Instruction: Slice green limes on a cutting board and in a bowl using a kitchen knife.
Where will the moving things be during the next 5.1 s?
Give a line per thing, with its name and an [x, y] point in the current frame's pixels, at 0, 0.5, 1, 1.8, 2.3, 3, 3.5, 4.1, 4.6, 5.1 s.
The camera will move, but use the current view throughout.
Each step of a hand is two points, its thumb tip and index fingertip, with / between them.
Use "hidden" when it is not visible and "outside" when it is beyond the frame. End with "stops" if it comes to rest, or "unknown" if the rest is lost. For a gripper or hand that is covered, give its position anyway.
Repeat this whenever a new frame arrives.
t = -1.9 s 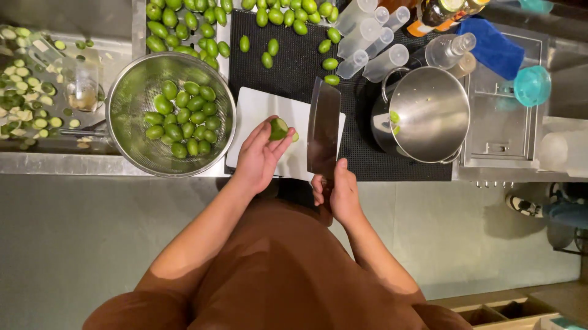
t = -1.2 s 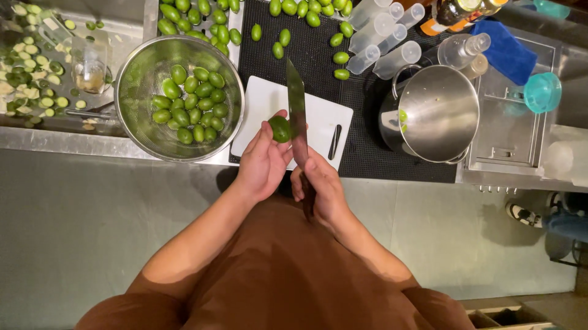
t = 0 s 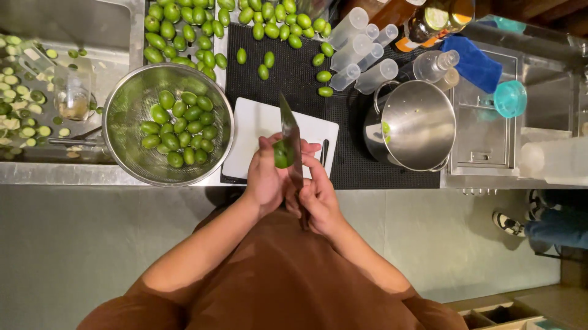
kitchen cleaver: [292, 147] [305, 138] [289, 131] [292, 163] [242, 158] [302, 135] [402, 142] [485, 121] [449, 145] [440, 136]
green lime: [283, 153] [278, 145] [265, 139] [249, 128] [264, 140] [290, 149] [382, 155] [437, 134] [431, 136] [440, 135]
left hand: [266, 138]/[291, 131] [303, 156]/[300, 139] [279, 154]/[288, 132] [213, 104]/[254, 115] [239, 125]/[275, 128] [300, 156]/[310, 135] [409, 162]/[396, 147] [425, 118]/[439, 126] [417, 119]/[434, 126] [431, 121]/[442, 126]
right hand: [310, 185]/[299, 155] [323, 178]/[296, 154] [312, 166]/[284, 153] [322, 189]/[301, 161] [272, 197]/[285, 143] [329, 175]/[306, 159] [394, 178]/[398, 156] [478, 154]/[464, 143] [478, 174]/[461, 139] [466, 170]/[451, 140]

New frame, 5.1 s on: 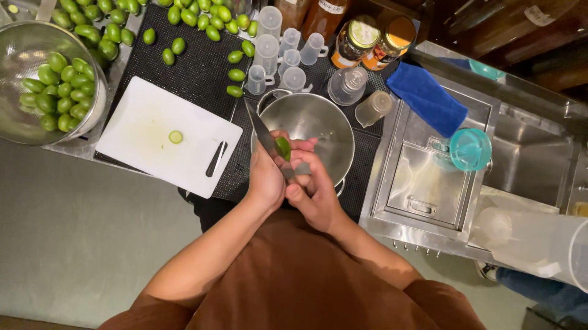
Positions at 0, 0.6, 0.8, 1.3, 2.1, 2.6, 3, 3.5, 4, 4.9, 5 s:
kitchen cleaver: [270, 147] [320, 123] [325, 124] [274, 153] [305, 143] [314, 135] [317, 132] [310, 137] [352, 124] [329, 134] [307, 147]
left hand: [266, 130]/[289, 140] [267, 127]/[286, 137] [271, 126]/[287, 137] [268, 130]/[288, 135] [272, 147]/[295, 134] [313, 165]/[303, 158] [311, 154]/[298, 144] [311, 151]/[301, 133] [283, 134]/[291, 133] [277, 134]/[288, 134] [269, 130]/[287, 136]
right hand: [289, 189]/[292, 156] [332, 159]/[313, 165] [338, 159]/[315, 143] [294, 190]/[297, 149] [318, 188]/[306, 154] [328, 180]/[307, 172] [312, 174]/[308, 178] [309, 173]/[307, 161] [320, 162]/[331, 142] [339, 166]/[333, 142] [328, 179]/[313, 147]

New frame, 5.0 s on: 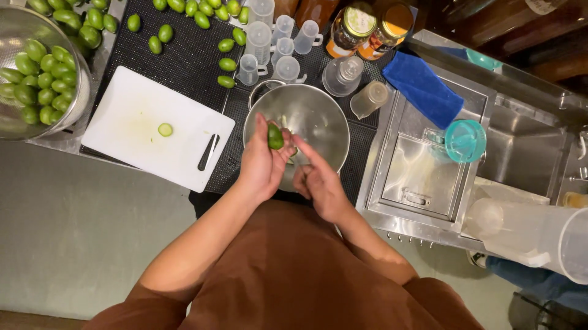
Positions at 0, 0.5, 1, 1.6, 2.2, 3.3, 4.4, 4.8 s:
kitchen cleaver: [299, 138] [264, 150] [296, 130] [312, 130] [264, 145] [296, 135] [282, 137] [290, 138]
green lime: [275, 137] [277, 137] [278, 146] [256, 135] [271, 136] [255, 129] [277, 151] [277, 153]
left hand: [260, 120]/[278, 126] [259, 125]/[290, 133] [286, 146]/[283, 134] [248, 112]/[260, 119] [250, 115]/[278, 127] [236, 107]/[261, 118] [257, 128]/[291, 126] [263, 147]/[293, 126]
right hand: [319, 170]/[305, 137] [288, 185]/[289, 147] [320, 169]/[296, 147] [335, 162]/[306, 157] [292, 184]/[282, 142] [320, 166]/[311, 134] [305, 180]/[288, 148] [318, 180]/[288, 150]

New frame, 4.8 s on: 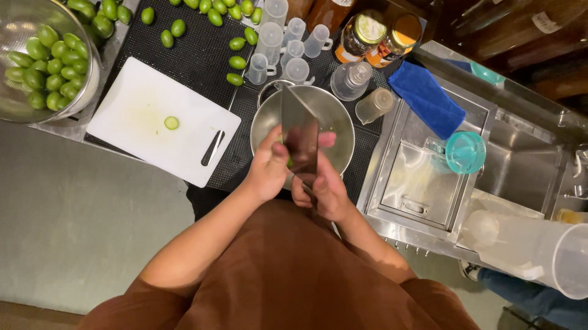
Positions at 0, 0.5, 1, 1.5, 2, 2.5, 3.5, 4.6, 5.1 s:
kitchen cleaver: [300, 138] [296, 131] [347, 108] [336, 109] [342, 104] [286, 142] [287, 155] [279, 161] [273, 147]
green lime: [287, 151] [279, 142] [285, 133] [301, 138] [295, 129] [303, 134] [299, 142] [300, 148] [305, 146]
left hand: [274, 145]/[303, 126] [297, 153]/[311, 128] [271, 121]/[287, 118] [301, 141]/[304, 121] [288, 131]/[289, 114] [293, 147]/[293, 128] [288, 148]/[292, 131] [287, 156]/[299, 133] [295, 156]/[299, 131]
right hand: [327, 181]/[297, 150] [324, 171]/[291, 159] [307, 159]/[331, 133] [312, 144]/[343, 114] [327, 153]/[346, 121] [303, 176]/[319, 128] [310, 180]/[314, 136] [304, 191]/[312, 141] [295, 182]/[311, 133]

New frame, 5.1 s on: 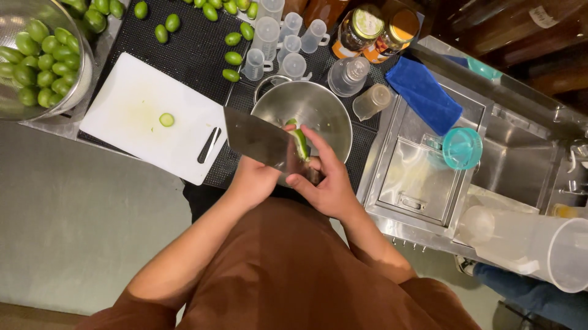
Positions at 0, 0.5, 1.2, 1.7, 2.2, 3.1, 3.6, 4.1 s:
kitchen cleaver: [266, 145] [263, 150] [306, 131] [291, 135] [294, 123] [277, 126] [185, 95] [159, 112]
green lime: [299, 143] [297, 148] [281, 144] [160, 121] [160, 111] hidden hidden hidden
green lime: hidden hidden hidden hidden hidden hidden [138, 84] [153, 104]
left hand: [289, 153]/[293, 127] [286, 159]/[291, 131] [275, 153]/[278, 136] [163, 129]/[154, 115] [156, 116]/[153, 102] outside [138, 90]/[134, 75] [152, 114]/[151, 103]
right hand: [289, 180]/[305, 129] [281, 185]/[297, 131] [311, 169]/[298, 134] [298, 171]/[315, 164] [281, 151]/[304, 151] [251, 156]/[260, 167] [181, 125]/[189, 119] [167, 146]/[174, 135]

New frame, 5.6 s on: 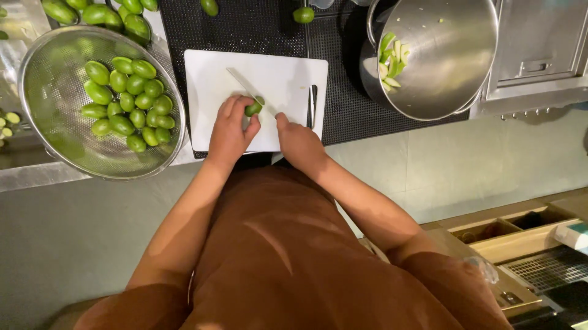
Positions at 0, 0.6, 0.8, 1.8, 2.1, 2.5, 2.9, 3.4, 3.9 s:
kitchen cleaver: [255, 94] [275, 87] [280, 89] [304, 74] [319, 74] [282, 94] [273, 103] [258, 113] [255, 102]
green lime: [254, 106] [259, 122] [266, 136] [296, 91] [259, 102] [258, 116] stops
left hand: [256, 117]/[251, 103] [249, 118]/[247, 100] [267, 140]/[277, 129] [277, 86]/[301, 73] [275, 107]/[266, 79] [265, 127]/[260, 108] [263, 125]/[257, 112] [258, 120]/[255, 117] [258, 119]/[257, 116]
right hand: [286, 132]/[284, 124] [297, 123]/[294, 101] [299, 124]/[294, 96] [332, 135]/[317, 100] [335, 121]/[320, 101] [300, 127]/[303, 118] [295, 132]/[298, 125] [282, 137]/[288, 131] [279, 127]/[284, 124]

